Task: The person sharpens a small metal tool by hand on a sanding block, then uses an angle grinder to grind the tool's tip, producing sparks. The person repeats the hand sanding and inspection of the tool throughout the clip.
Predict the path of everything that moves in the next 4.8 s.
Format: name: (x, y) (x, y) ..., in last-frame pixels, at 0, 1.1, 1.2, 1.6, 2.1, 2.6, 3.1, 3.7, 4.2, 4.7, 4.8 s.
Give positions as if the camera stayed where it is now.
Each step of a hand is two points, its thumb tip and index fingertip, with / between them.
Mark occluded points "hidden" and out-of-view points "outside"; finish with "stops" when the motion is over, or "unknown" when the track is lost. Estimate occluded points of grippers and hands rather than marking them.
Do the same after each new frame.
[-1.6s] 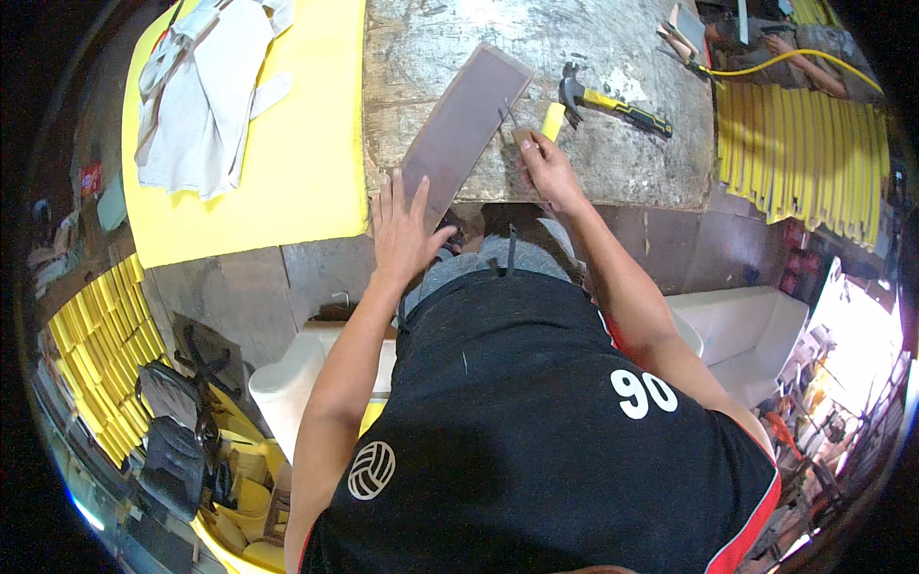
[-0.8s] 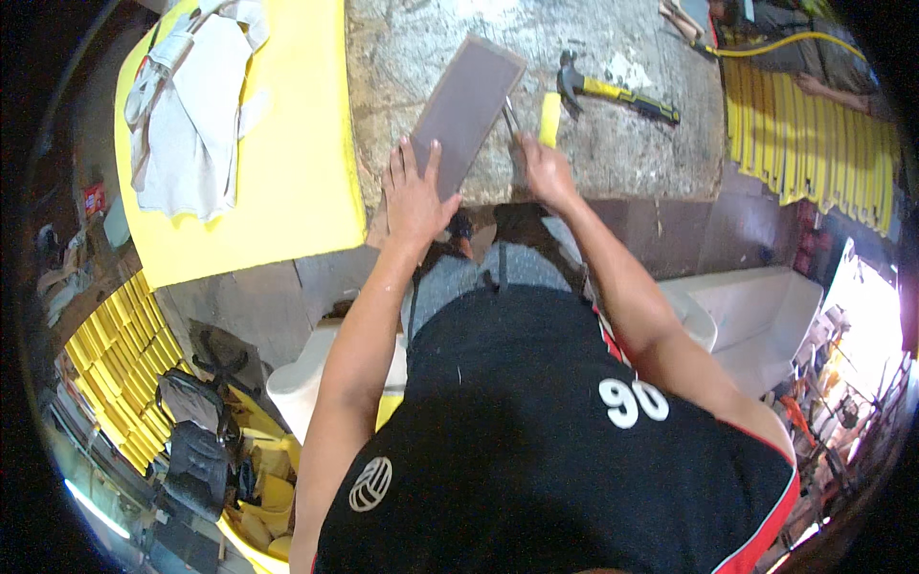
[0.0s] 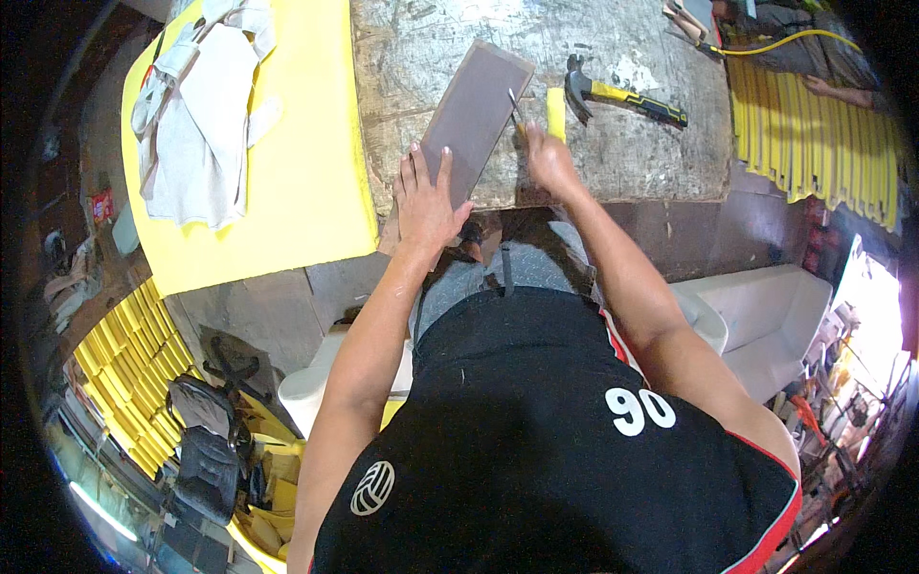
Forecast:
small metal tool with wooden handle: (523, 125) (528, 91) (540, 86) (521, 105) (521, 112) (522, 127) (540, 149) (519, 113) (532, 158) (488, 209) (486, 216)
long flat sanding block: (464, 135) (463, 132) (462, 132) (462, 132) (462, 134) (464, 133) (466, 130) (462, 133) (460, 135) (423, 215) (423, 215)
left hand: (464, 202)/(444, 149) (465, 203)/(444, 148) (464, 200)/(443, 146) (465, 196)/(444, 144) (467, 202)/(446, 149) (468, 205)/(447, 151) (467, 199)/(445, 145) (466, 198)/(445, 146) (466, 190)/(439, 146) (482, 239)/(506, 223) (478, 245)/(504, 233)
right hand: (530, 121)/(529, 139) (539, 89)/(535, 108) (543, 96)/(545, 100) (524, 132)/(535, 97) (518, 133)/(532, 105) (521, 132)/(533, 105) (547, 165)/(555, 148) (529, 129)/(531, 138) (545, 173)/(537, 176) (517, 239)/(497, 219) (511, 247)/(493, 226)

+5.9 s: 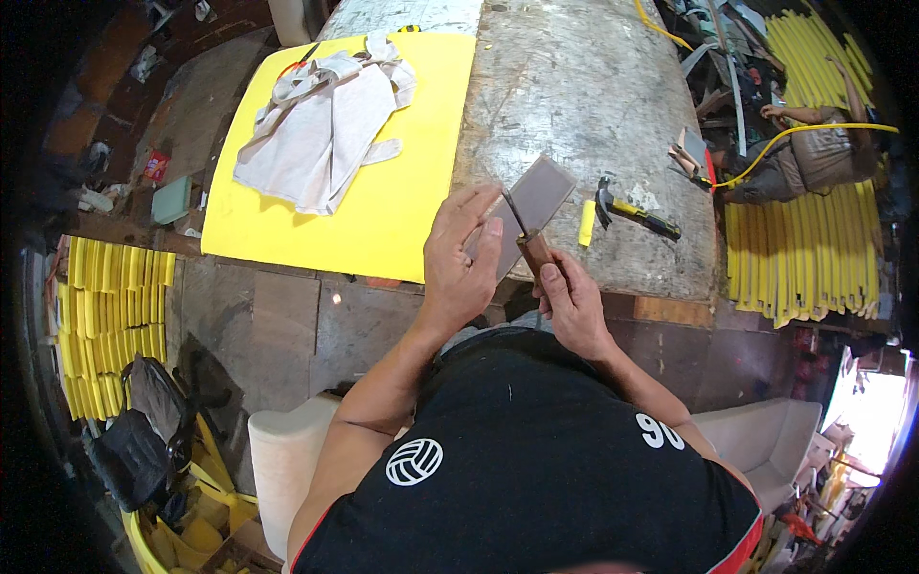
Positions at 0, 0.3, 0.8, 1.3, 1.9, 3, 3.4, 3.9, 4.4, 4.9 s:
small metal tool with wooden handle: (533, 248) (528, 248) (533, 241) (529, 245) (523, 249) (519, 256) (540, 246) (571, 212) (549, 188) (550, 196)
left hand: (493, 222)/(492, 185) (480, 219)/(485, 190) (475, 225)/(482, 208) (475, 229)/(479, 218) (472, 221)/(473, 220) (472, 224)/(470, 220) (494, 232)/(492, 224) (512, 273)/(509, 226) stops
right hand: (547, 267)/(537, 255) (542, 267)/(538, 254) (542, 269)/(550, 238) (548, 277)/(553, 238) (543, 286)/(547, 246) (533, 292)/(541, 256) (561, 266)/(559, 252) (571, 224)/(576, 211) (553, 201)/(553, 188) (552, 198)/(556, 187)

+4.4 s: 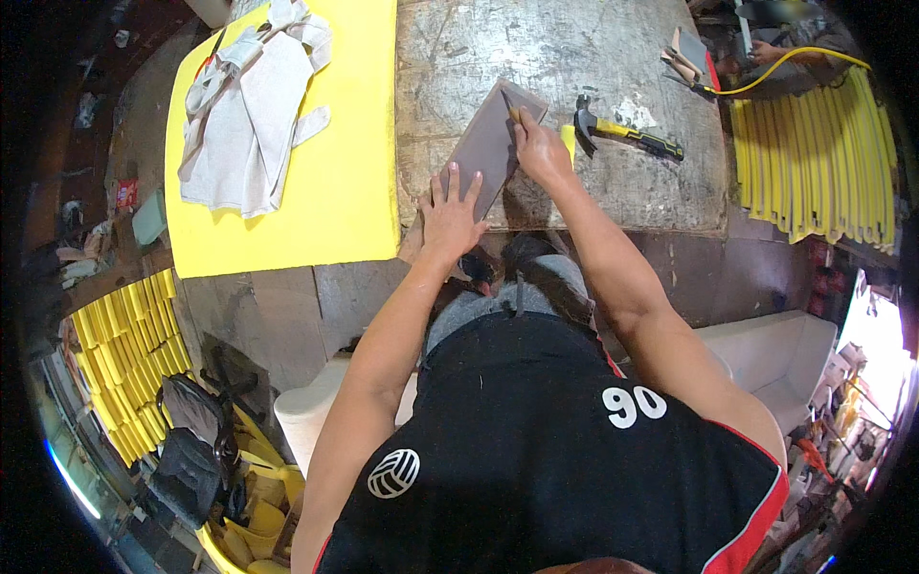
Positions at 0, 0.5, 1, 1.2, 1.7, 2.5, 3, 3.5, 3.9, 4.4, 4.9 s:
small metal tool with wooden handle: (515, 118) (518, 126) (517, 134) (516, 144) (519, 135) (531, 177) (524, 133) (519, 147) (516, 138) (526, 159) (543, 142)
right hand: (521, 132)/(521, 116) (520, 130)/(524, 114) (521, 137)/(523, 123) (520, 146)/(522, 129) (523, 152)/(526, 130) (531, 194)/(541, 170) (530, 139)/(531, 126) (527, 149)/(527, 140) (528, 135)/(528, 124) (535, 158)/(534, 147) (553, 150)/(550, 140)

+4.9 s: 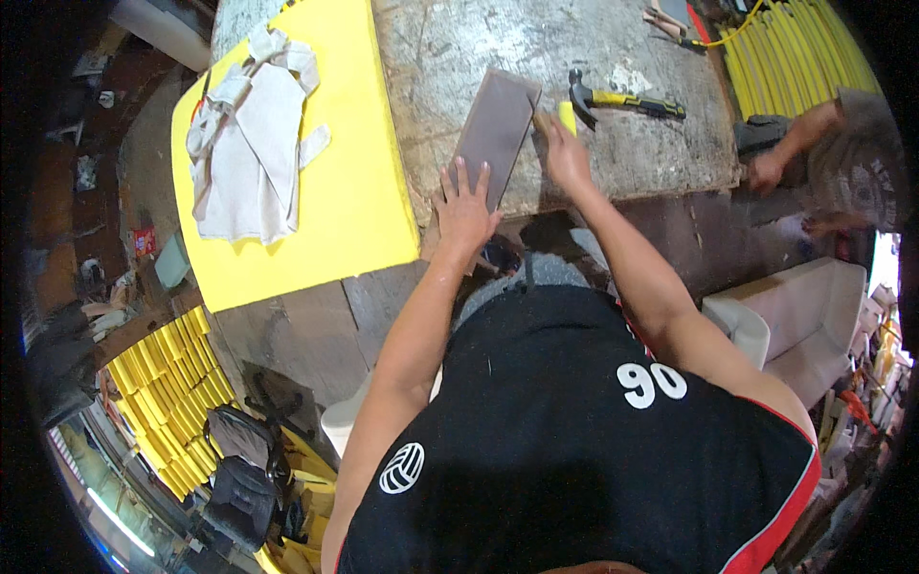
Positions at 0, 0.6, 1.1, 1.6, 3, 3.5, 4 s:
small metal tool with wooden handle: (543, 123) (542, 144) (530, 125) (528, 110) (519, 148) (504, 119) (538, 175)
left hand: (498, 213)/(484, 165) (496, 212)/(483, 163) (498, 215)/(485, 166) (500, 212)/(485, 164) (498, 217)/(485, 168) (499, 214)/(484, 165) (488, 231)/(475, 206)
right hand: (554, 130)/(549, 121) (550, 136)/(547, 127) (543, 139)/(541, 125) (543, 115)/(536, 108) (524, 161)/(520, 131) (515, 150)/(511, 122) (552, 201)/(548, 188)

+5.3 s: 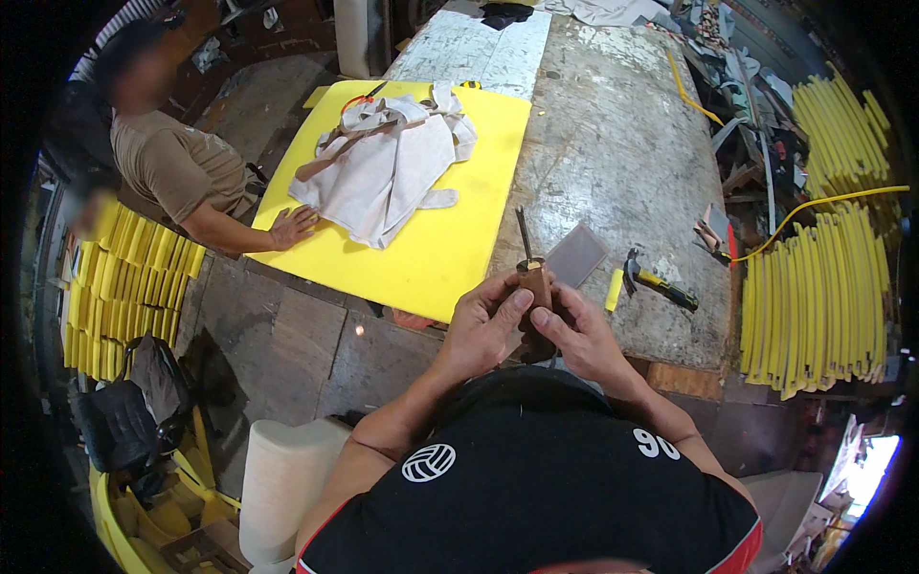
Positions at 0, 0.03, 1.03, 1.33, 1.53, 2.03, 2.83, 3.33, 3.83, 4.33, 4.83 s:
small metal tool with wooden handle: (534, 280) (535, 280) (533, 293) (530, 294) (530, 300) (594, 312) (633, 338) (662, 325) (692, 325) (703, 341) (692, 339)
long flat sanding block: (557, 273) (557, 273) (557, 273) (557, 273) (557, 273) (557, 283) (542, 284) stops
left hand: (528, 293)/(541, 276) (528, 293)/(542, 276) (521, 295)/(538, 292) (519, 298)/(534, 294) (521, 306)/(534, 298) (509, 323)/(510, 312) (509, 361)/(496, 365) (649, 543)/(634, 531) (768, 471)/(762, 462) (708, 341)/(704, 322) (705, 352)/(698, 328)
right hand: (536, 313)/(526, 288) (536, 313)/(527, 289) (538, 318)/(523, 305) (535, 320)/(519, 307) (534, 326)/(521, 311) (598, 321)/(584, 317) (646, 342)/(619, 340) (667, 332)/(652, 326) (700, 326)/(678, 328) (711, 344)/(694, 360) (697, 334)/(670, 357)

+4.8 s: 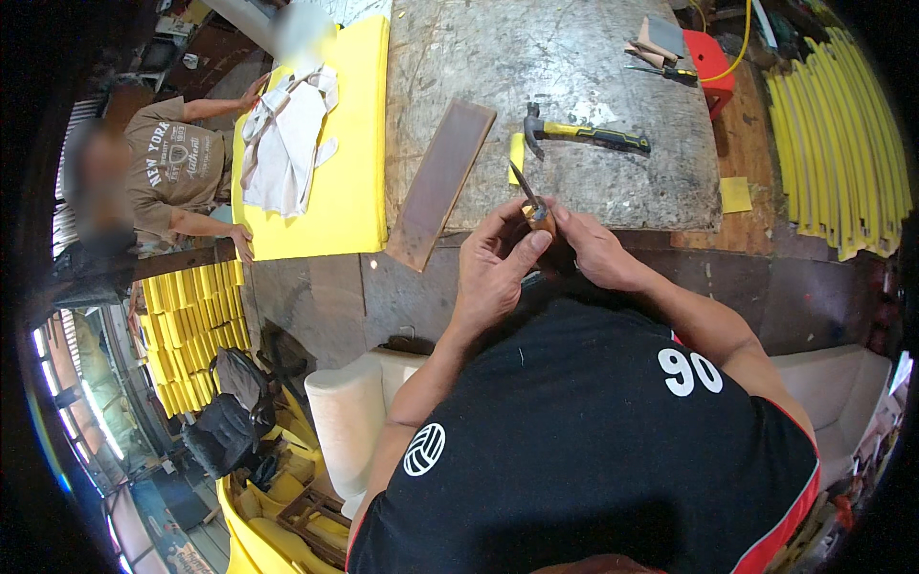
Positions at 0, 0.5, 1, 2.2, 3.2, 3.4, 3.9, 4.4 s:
small metal tool with wooden handle: (538, 214) (516, 201) (570, 163) (589, 193) (618, 205) (612, 204) (609, 208) (618, 222)
long flat sanding block: (439, 182) (439, 182) (444, 183) (475, 109) stops
left hand: (543, 234)/(537, 198) (517, 211)/(512, 196) (416, 249)/(413, 250) (478, 223)/(474, 218) (473, 231)/(469, 211) (478, 233)/(474, 213) (486, 237)/(483, 218) (492, 239)/(489, 222)
right hand: (554, 204)/(531, 240) (525, 219)/(516, 216) (550, 182)/(557, 180) (571, 202)/(585, 205) (599, 212)/(611, 218) (597, 213)/(607, 219) (593, 222)/(605, 223) (604, 233)/(613, 232)

